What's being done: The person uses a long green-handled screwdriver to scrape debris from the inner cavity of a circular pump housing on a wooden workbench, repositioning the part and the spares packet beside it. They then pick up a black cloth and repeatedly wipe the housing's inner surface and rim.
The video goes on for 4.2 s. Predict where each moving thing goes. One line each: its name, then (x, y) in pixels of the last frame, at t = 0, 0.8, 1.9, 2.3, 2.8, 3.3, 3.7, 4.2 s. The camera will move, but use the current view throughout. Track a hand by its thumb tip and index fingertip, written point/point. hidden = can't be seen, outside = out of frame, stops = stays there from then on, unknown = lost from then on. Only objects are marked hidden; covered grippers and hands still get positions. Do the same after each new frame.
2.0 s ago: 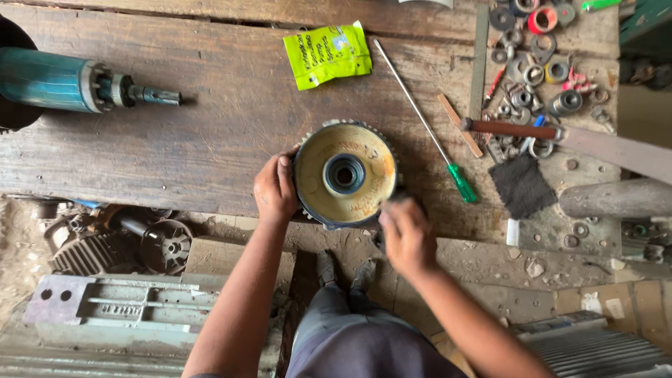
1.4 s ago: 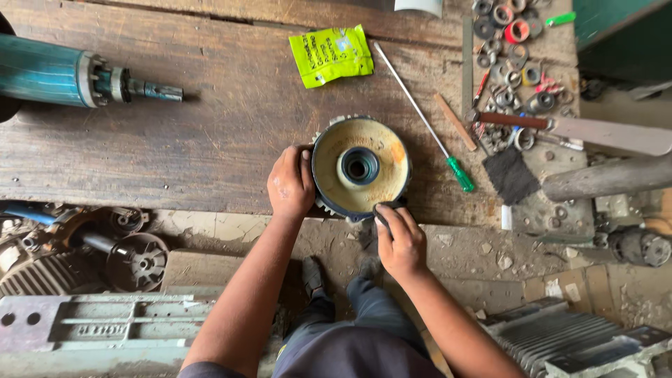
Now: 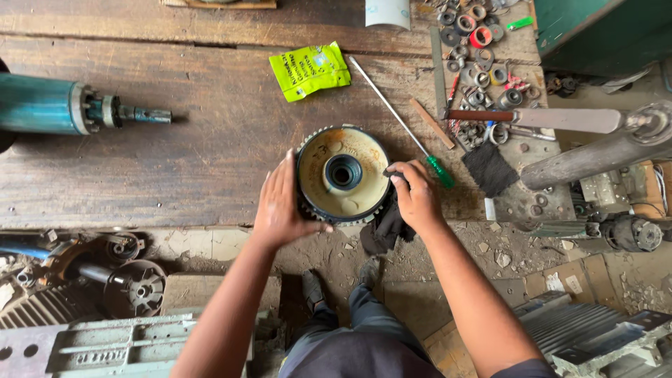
crumpled black cloth: (387, 223) (376, 227) (371, 228) (378, 223) (378, 220) (370, 224) (372, 220) (372, 215)
left hand: (334, 235)/(286, 152) (332, 236)/(290, 153) (336, 229)/(291, 150) (336, 239)/(282, 173) (332, 224)/(293, 155) stops
right hand: (396, 177)/(392, 169) (391, 202)/(391, 195) (383, 206)/(382, 199) (394, 186)/(393, 182) (392, 192)/(391, 186) (387, 191)/(386, 180) (386, 190)/(385, 185) (383, 197)/(383, 187)

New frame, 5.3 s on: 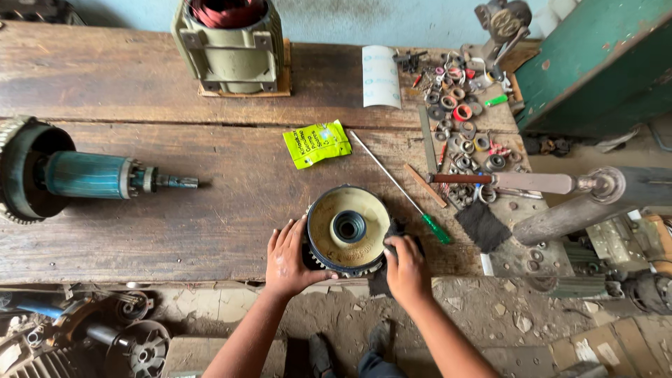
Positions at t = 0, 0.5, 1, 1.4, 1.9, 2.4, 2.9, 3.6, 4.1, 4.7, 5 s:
crumpled black cloth: (386, 268) (388, 276) (460, 269) (431, 257) (436, 258) (429, 271) (406, 273) (364, 297) (401, 262) (395, 273) (385, 273)
left hand: (339, 279)/(303, 215) (340, 281)/(304, 220) (342, 282)/(303, 220) (341, 283)/(302, 220) (342, 282)/(303, 221) (324, 270)/(305, 228) (344, 286)/(302, 214) (344, 283)/(302, 214) (342, 273)/(319, 193) (336, 284)/(301, 202) (338, 282)/(304, 203)
right hand: (389, 244)/(389, 235) (394, 240)/(394, 234) (496, 256)/(500, 249) (395, 241)/(395, 232) (391, 253)/(390, 243) (387, 259)/(384, 249) (398, 225)/(390, 216) (367, 275)/(366, 264) (394, 205)/(397, 196) (388, 224)/(387, 208) (389, 247)/(390, 229)

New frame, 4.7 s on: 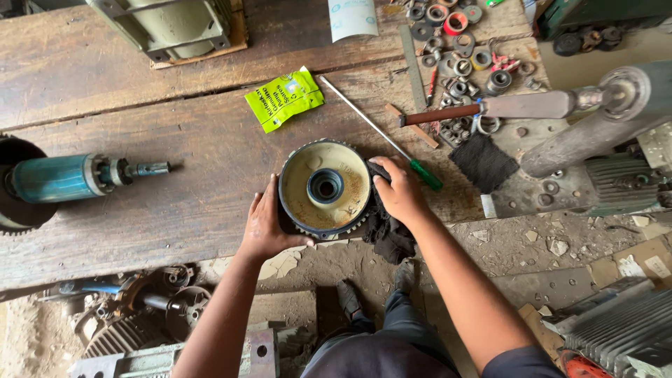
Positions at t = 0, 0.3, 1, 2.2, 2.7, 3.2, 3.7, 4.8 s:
circular pump housing with cream interior: (324, 188) (326, 188) (326, 186) (327, 184) (326, 182) (326, 183) (327, 184) (324, 172)
crumpled black cloth: (387, 226) (377, 226) (366, 261) (356, 251) (372, 232) (377, 234) (373, 228) (356, 254)
left hand: (321, 246)/(273, 167) (322, 244)/(276, 167) (323, 239)/(275, 167) (326, 237)/(277, 169) (331, 235)/(275, 174) (331, 237)/(277, 176) (331, 238)/(277, 174) (323, 224)/(275, 176)
right hand: (374, 174)/(371, 156) (378, 199)/(379, 178) (369, 233)/(362, 221) (358, 250)/(350, 236) (381, 203)/(374, 188) (383, 195)/(388, 180) (378, 167)/(384, 155) (367, 201)/(369, 192)

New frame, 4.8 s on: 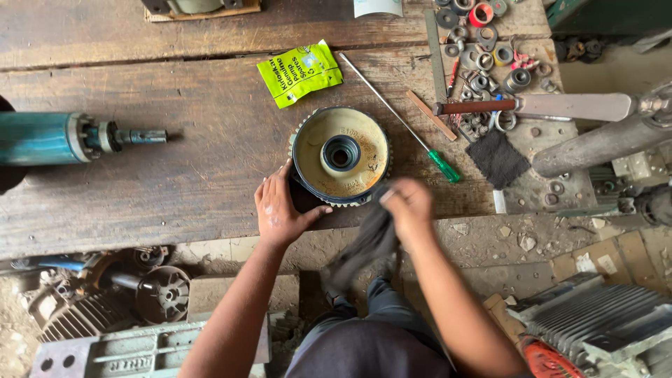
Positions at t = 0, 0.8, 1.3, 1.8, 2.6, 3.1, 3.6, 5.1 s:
crumpled black cloth: (365, 242) (395, 218) (388, 218) (379, 216) (400, 217) (391, 217) (388, 223) (390, 217)
left hand: (335, 209)/(288, 155) (326, 212)/(290, 146) (325, 208)/(289, 157) (328, 208)/(291, 164) (343, 218)/(286, 145) (340, 216)/(283, 148) (328, 213)/(279, 135) (337, 228)/(288, 157)
right hand: (381, 188)/(383, 179) (390, 176)/(392, 155) (390, 173)/(392, 165) (385, 165)/(388, 156) (392, 176)/(392, 164) (381, 194)/(382, 188) (398, 181)/(391, 176) (401, 167)/(410, 157)

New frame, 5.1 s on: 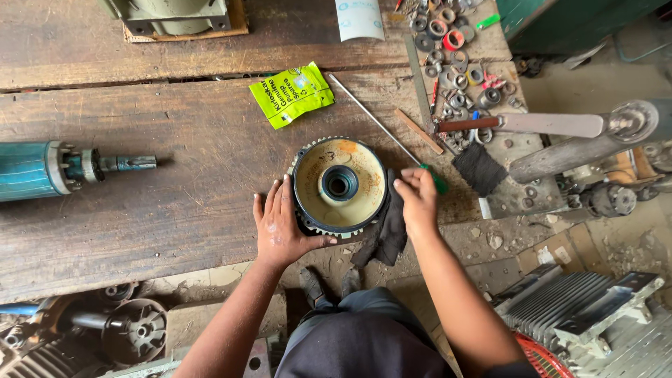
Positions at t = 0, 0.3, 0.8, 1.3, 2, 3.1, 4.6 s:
crumpled black cloth: (386, 229) (379, 245) (382, 229) (381, 232) (386, 223) (395, 224) (394, 212)
left hand: (337, 244)/(285, 177) (336, 244)/(283, 176) (334, 240)/(281, 169) (338, 239)/(280, 165) (336, 236)/(277, 166) (334, 245)/(277, 180) (337, 237)/(279, 183)
right hand: (393, 181)/(401, 171) (389, 221)/(394, 211) (382, 217)/(377, 212) (374, 210)/(372, 208) (371, 229)/(368, 229) (384, 178)/(382, 161) (374, 149)/(371, 139)

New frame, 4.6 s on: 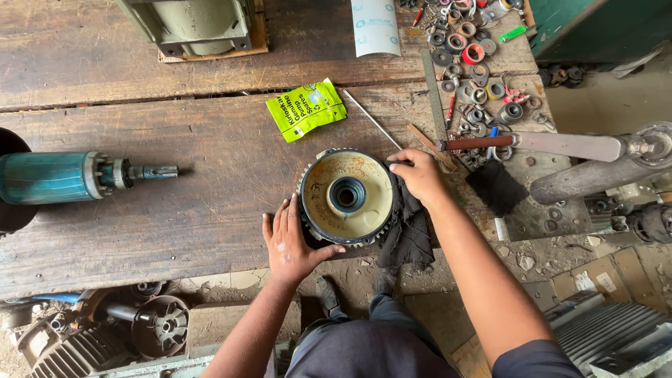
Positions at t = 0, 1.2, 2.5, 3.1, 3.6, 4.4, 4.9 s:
crumpled black cloth: (406, 229) (390, 250) (400, 252) (386, 247) (396, 238) (409, 257) (406, 264)
left hand: (346, 251)/(291, 196) (345, 251)/(293, 209) (346, 261)/(287, 206) (346, 262)/(291, 208) (341, 266)/(289, 230) (334, 266)/(289, 196) (329, 263)/(290, 194)
right hand: (387, 164)/(385, 154) (392, 208)/(395, 202) (400, 222)/(400, 202) (390, 229)/(398, 207) (398, 222)/(404, 199) (405, 216)/(393, 208) (394, 231)/(390, 225)

